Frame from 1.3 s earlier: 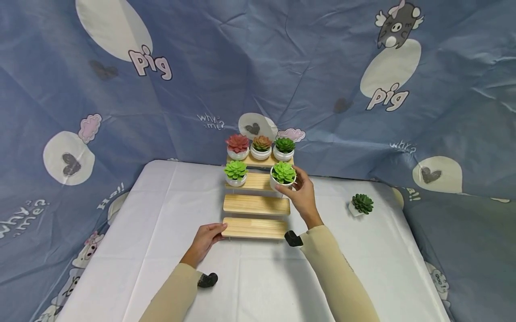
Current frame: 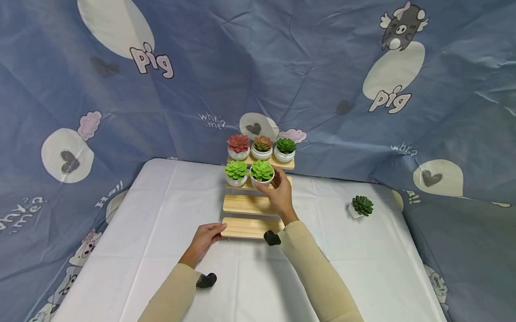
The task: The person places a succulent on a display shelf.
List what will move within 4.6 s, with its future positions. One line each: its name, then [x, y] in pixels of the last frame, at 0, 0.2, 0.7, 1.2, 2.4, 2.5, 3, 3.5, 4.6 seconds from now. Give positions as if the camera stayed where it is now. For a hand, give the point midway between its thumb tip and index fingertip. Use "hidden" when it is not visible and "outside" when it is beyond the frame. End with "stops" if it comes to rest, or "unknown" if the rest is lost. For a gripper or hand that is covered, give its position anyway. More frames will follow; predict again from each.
dark green succulent in square white pot: [360, 207] [360, 207] [360, 207] [360, 207] [361, 207] [361, 207] [355, 208] [339, 201] [295, 177]
right hand: [257, 174] [261, 176] [296, 183] [343, 199] [357, 210] [357, 210] [350, 210] [334, 205] [294, 179]

